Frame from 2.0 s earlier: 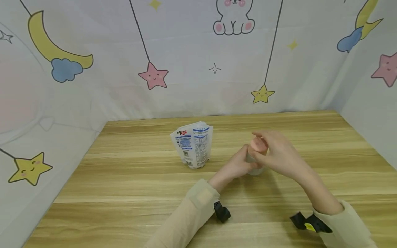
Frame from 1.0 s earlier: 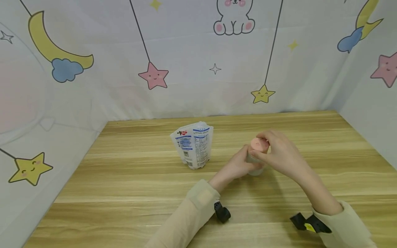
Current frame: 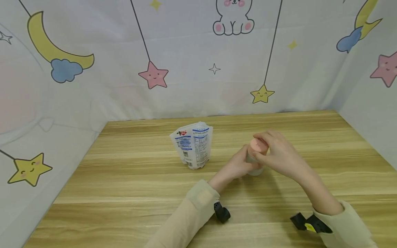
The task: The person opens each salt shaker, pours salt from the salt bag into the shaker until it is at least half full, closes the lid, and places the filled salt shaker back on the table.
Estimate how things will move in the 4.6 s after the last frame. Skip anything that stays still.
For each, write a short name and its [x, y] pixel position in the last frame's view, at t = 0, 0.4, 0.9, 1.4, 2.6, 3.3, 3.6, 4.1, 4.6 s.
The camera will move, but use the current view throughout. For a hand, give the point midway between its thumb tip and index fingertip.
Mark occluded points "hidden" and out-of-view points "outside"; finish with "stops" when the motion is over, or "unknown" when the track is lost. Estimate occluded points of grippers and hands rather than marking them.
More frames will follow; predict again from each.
pink salt shaker lid: [259, 146] [259, 146] [259, 146] [260, 145] [267, 144] [272, 143] [272, 144] [274, 145] [276, 145]
right hand: [249, 144] [249, 144] [250, 145] [250, 144] [258, 141] [262, 141] [264, 142] stops

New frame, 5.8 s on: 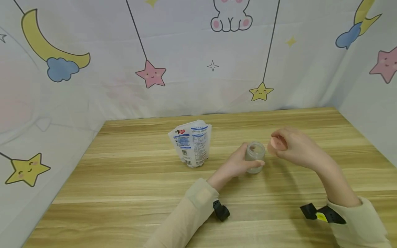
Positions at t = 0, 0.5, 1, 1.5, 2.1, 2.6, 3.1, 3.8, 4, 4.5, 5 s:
pink salt shaker lid: [277, 145] [277, 148] [277, 152] [277, 155] [277, 156] stops
right hand: [268, 143] [267, 143] [268, 148] [269, 150] [270, 151] [271, 154] [270, 155] [270, 152] [269, 150] [267, 147] [268, 141]

